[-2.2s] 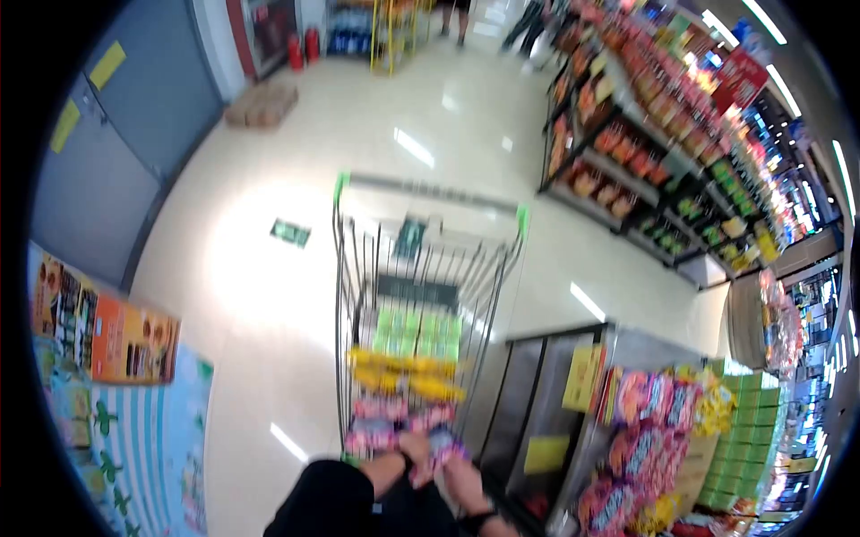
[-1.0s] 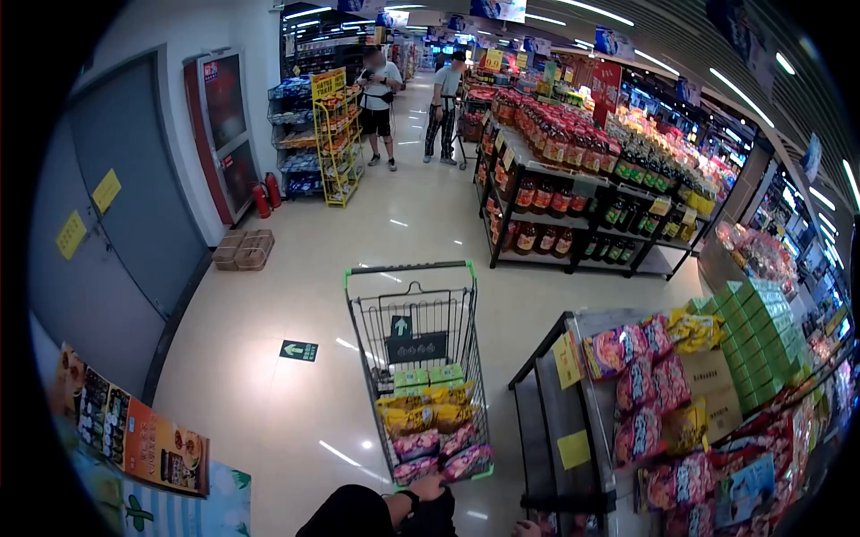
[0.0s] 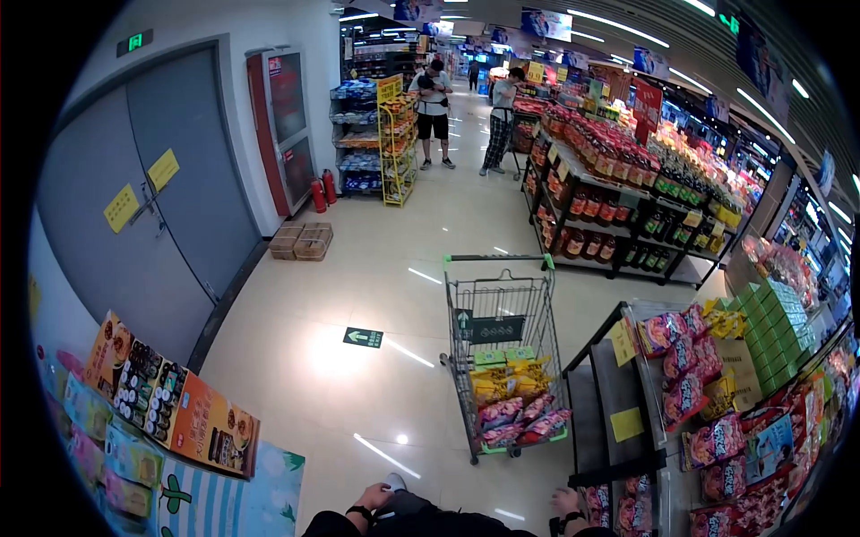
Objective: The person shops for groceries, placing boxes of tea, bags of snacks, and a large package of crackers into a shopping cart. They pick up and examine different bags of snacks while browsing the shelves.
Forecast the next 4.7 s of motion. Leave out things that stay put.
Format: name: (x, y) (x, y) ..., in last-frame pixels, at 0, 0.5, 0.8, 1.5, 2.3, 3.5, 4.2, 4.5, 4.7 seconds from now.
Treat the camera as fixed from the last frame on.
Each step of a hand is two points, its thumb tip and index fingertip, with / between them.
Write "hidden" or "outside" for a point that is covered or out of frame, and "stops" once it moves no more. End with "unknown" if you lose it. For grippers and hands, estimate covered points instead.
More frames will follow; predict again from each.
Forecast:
shopping cart with green trim: (505, 360) (505, 360) (504, 357) (505, 356) (512, 350) (514, 395) (524, 422) (531, 432) (536, 439)
left hand: (394, 490)/(390, 485) (310, 465)/(310, 462) (317, 473)/(322, 477) (356, 306)/(355, 316) (474, 265)/(473, 259) (459, 307)/(473, 289) (474, 332)/(491, 311) unknown
right hand: (556, 490)/(555, 486) (443, 439)/(445, 435) (445, 423)/(447, 423) (461, 363)/(463, 365) (392, 398)/(394, 404) (318, 445)/(321, 448) (365, 482)/(366, 484) unknown

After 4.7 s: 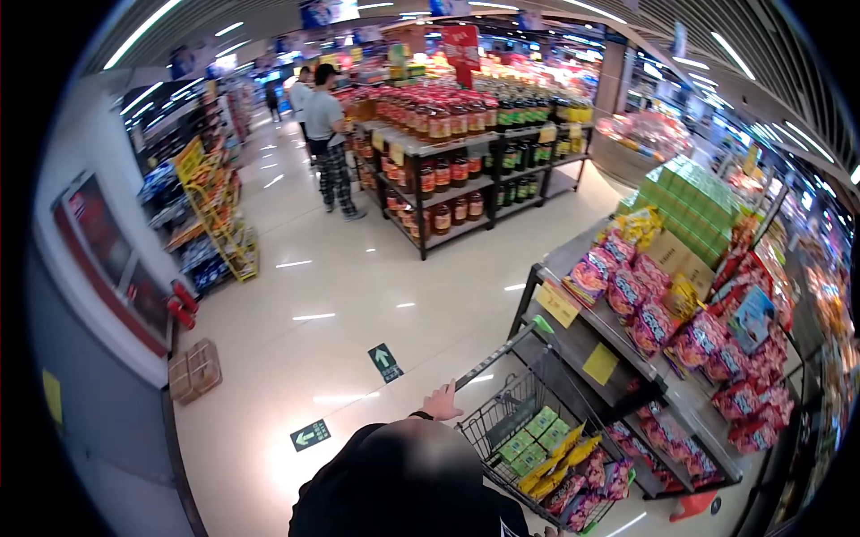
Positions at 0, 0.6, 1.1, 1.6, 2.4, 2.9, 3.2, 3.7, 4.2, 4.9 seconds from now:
shopping cart with green trim: (540, 440) (574, 466) (586, 498) (602, 531) outside outside outside outside outside (765, 524)
left hand: (460, 412)/(451, 380) (483, 472)/(464, 439) (493, 486)/(488, 472) outside/(505, 524) outside outside outside outside outside outside
right hand: (550, 526)/(558, 524) (570, 524)/(570, 521) outside outside outside outside outside outside unknown

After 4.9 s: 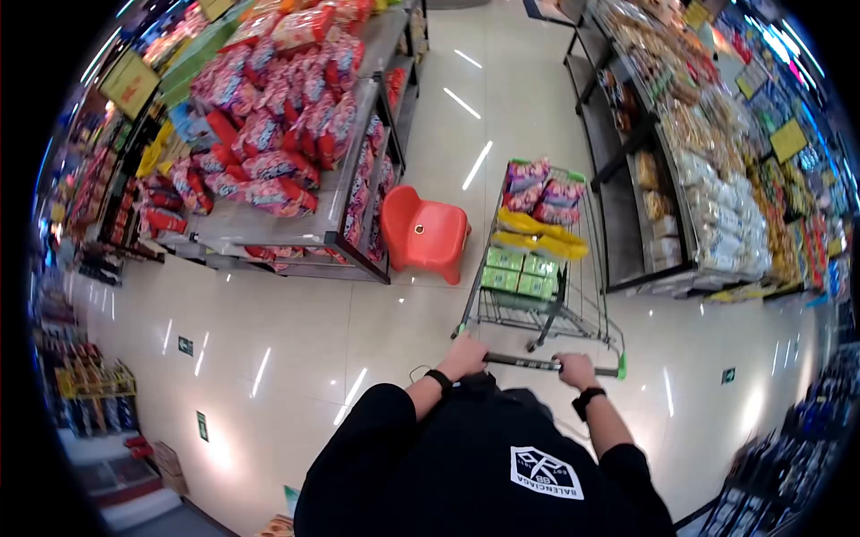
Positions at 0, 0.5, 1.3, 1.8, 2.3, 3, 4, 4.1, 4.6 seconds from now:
shopping cart with green trim: (532, 266) (544, 222) (538, 153) (528, 127) (506, 111) (468, 91) (449, 87) stops
pink and purple snack bag: (279, 197) (279, 197) (279, 197) (279, 197) (279, 197) (279, 197) (442, 89) (451, 87) (475, 26)
pink and purple snack bag: hidden hidden (319, 118) (319, 118) (319, 118) (319, 118) (319, 118) (319, 118) (353, 126)
left hand: (482, 359)/(478, 355) (518, 280)/(517, 274) (542, 162)/(523, 156) (505, 110)/(490, 113) (489, 96)/(479, 96) (417, 69)/(402, 65) (432, 37)/(430, 32) (430, 39)/(425, 34) (363, 132)/(354, 125)
right hand: (564, 366)/(555, 358) (590, 291)/(580, 285) (575, 189)/(568, 180) (573, 156)/(563, 141) (553, 127)/(539, 115) (501, 95)/(489, 90) (439, 26)/(428, 22) (442, 33)/(438, 34) (497, 17)/(493, 21)

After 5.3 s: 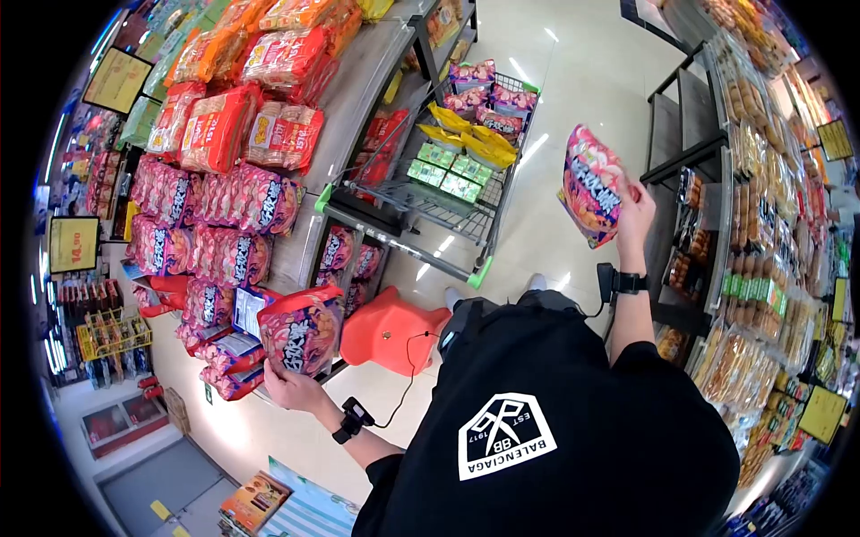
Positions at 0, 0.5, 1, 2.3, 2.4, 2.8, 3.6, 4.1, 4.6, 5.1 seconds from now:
pink and purple snack bag: (593, 185) (540, 159) (431, 144) (392, 164) stops
pink and purple snack bag: (301, 332) (400, 334) (360, 307) (432, 159) (438, 169) (458, 193) stops
large red rice cracker pack: (289, 60) (289, 60) (289, 60) (289, 60) (289, 60) (289, 60) (265, 47) (282, 65) (332, 172) (407, 120)
left hand: (273, 359)/(267, 357) (365, 369)/(360, 366) (366, 337)/(366, 337) (434, 181)/(440, 184) (437, 184)/(444, 188) (459, 206)/(462, 210) (454, 243)/(451, 246) (420, 212)/(405, 219) (356, 209)/(345, 212) (441, 165)/(417, 150)
right hand: (620, 175)/(619, 175) (552, 146)/(553, 144) (437, 128)/(445, 128) (462, 145)/(463, 152) (473, 130)/(475, 135) (484, 97)/(485, 101) (277, 44)/(268, 62) (339, 74)/(321, 96) (407, 111)/(391, 127) (430, 78)/(416, 103)

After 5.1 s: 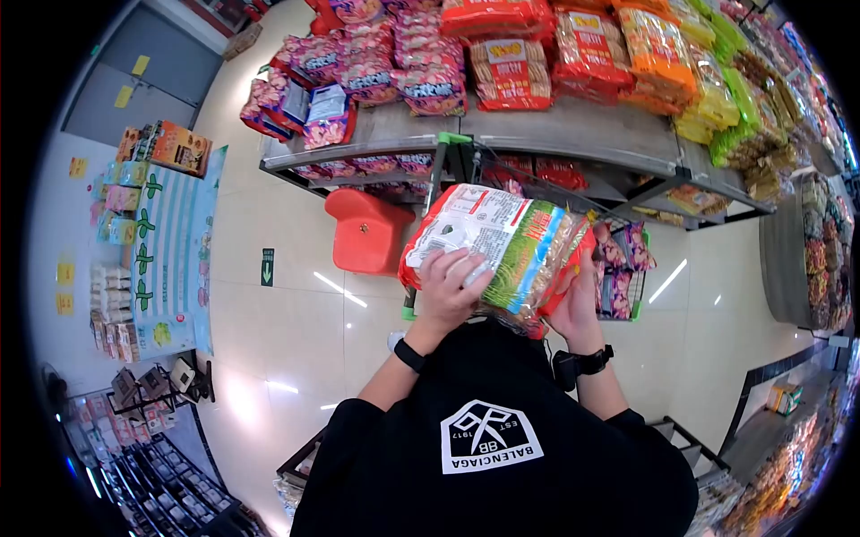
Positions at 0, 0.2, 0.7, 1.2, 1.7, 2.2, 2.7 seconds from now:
large red rice cracker pack: (497, 255) (532, 252) (551, 221) (534, 205) (528, 211) stops
left hand: (482, 283)/(482, 262) (504, 290)/(517, 264) (461, 310)/(450, 284) (460, 313)/(440, 282) (430, 271)/(430, 274) (388, 322)/(384, 320) (373, 332)/(369, 328)
right hand: (577, 248)/(548, 235) (566, 255)/(561, 244) (545, 220)/(559, 204) (532, 243)/(537, 232) (544, 238)/(548, 227) (496, 10)/(482, 26) (487, 6)/(483, 12)

